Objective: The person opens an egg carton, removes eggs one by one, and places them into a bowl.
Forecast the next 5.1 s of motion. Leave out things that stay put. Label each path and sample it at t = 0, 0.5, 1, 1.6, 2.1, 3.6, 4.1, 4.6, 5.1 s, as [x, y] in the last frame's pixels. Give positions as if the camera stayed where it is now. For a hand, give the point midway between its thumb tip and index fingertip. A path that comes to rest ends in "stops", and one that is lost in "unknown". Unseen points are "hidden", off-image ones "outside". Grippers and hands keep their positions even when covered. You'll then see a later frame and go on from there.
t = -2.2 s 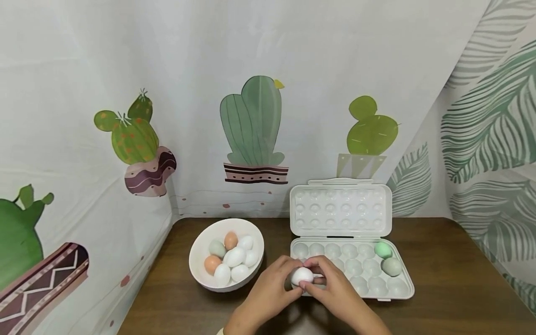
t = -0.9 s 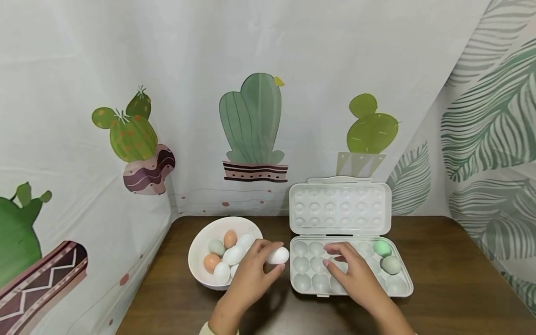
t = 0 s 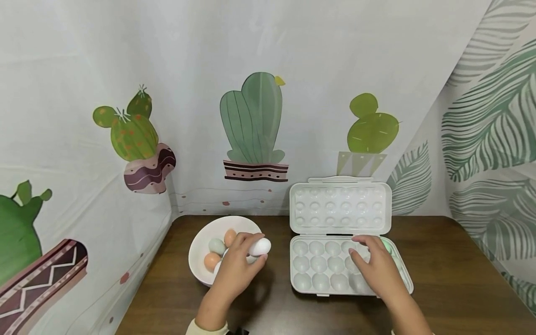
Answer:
white egg: [260, 247] [250, 244] [241, 243] [229, 243] [220, 248] [213, 256] stops
left hand: [260, 244] [250, 242] [239, 241] [228, 242] [217, 247] [209, 255] stops
right hand: [344, 243] [361, 241] [373, 242] [379, 247] [380, 251] [382, 259] stops

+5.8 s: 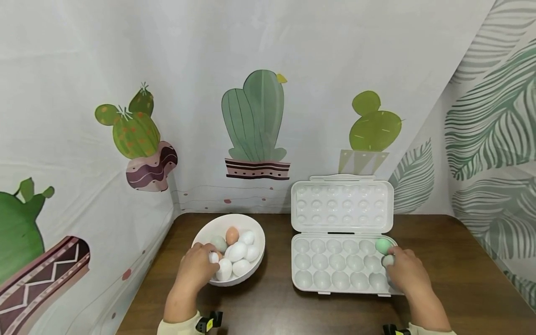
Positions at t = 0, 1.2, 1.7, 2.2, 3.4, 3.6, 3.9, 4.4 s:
pale gray-green egg: [389, 261] [388, 258] [386, 254] [382, 248] [369, 244] [365, 243] [362, 244] [353, 245]
left hand: [212, 260] [213, 242] [219, 238] [229, 236] [257, 246] [259, 247] [264, 249] [270, 251]
right hand: [383, 256] [382, 252] [379, 250] [376, 245] [361, 240] [357, 240] [353, 239] [344, 240]

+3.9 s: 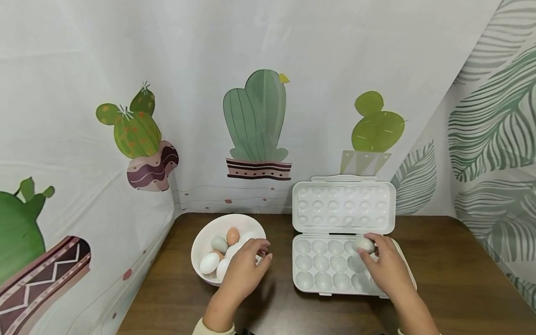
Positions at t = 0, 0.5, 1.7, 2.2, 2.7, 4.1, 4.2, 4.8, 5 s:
pale gray-green egg: [363, 246] [354, 247] [340, 251] [332, 254] [323, 260] [306, 270] stops
left hand: [265, 250] [271, 252] [283, 256] [286, 259] [290, 262] [300, 269] stops
right hand: [355, 241] [346, 242] [332, 246] [324, 250] [314, 256] [298, 265] stops

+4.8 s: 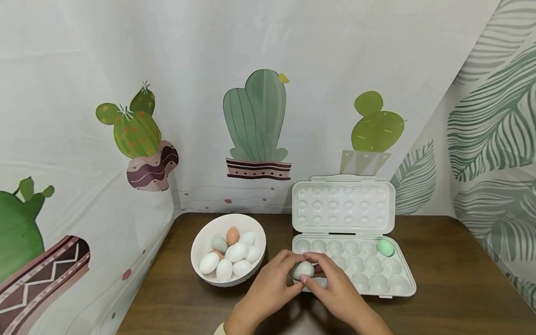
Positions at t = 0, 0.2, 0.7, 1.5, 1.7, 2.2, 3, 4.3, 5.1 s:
pale gray-green egg: [303, 271] [303, 270] [300, 269] [286, 258] [284, 256] [275, 250] [265, 244] [248, 239] [237, 238]
left hand: [299, 269] [299, 268] [298, 267] [284, 257] [282, 255] [273, 249] [263, 243] [245, 237] [234, 235]
right hand: [295, 265] [295, 265] [298, 263] [312, 254] [316, 252] [325, 246] [337, 241] [356, 238] [362, 240]

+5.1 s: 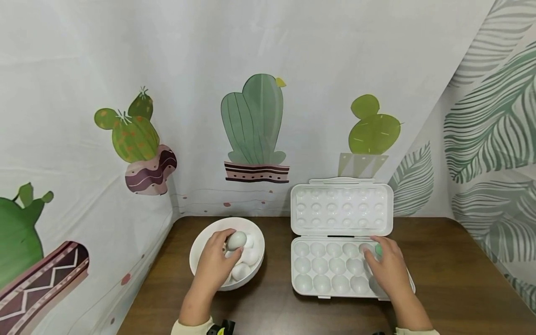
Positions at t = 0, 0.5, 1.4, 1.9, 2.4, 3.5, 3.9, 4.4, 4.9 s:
pale gray-green egg: [236, 241] [231, 241] [226, 244] [226, 244] [224, 246] stops
left hand: [233, 239] [228, 238] [222, 241] [221, 241] [219, 242] [218, 246] stops
right hand: [361, 242] [364, 243] [368, 247] [372, 247] stops

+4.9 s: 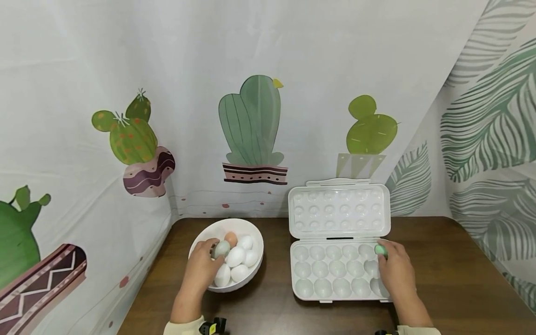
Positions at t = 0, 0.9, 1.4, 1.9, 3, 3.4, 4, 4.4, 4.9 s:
bright mint-green egg: [380, 249] [381, 249] [381, 246] [377, 244] [368, 242] [363, 242] [357, 244] [352, 245] [345, 247]
left hand: [215, 247] [215, 239] [220, 237] [226, 238] [234, 239] [237, 239] [243, 241] [247, 242] [251, 244]
right hand: [373, 247] [373, 246] [373, 243] [369, 240] [362, 238] [357, 237] [352, 237] [347, 238] [340, 240]

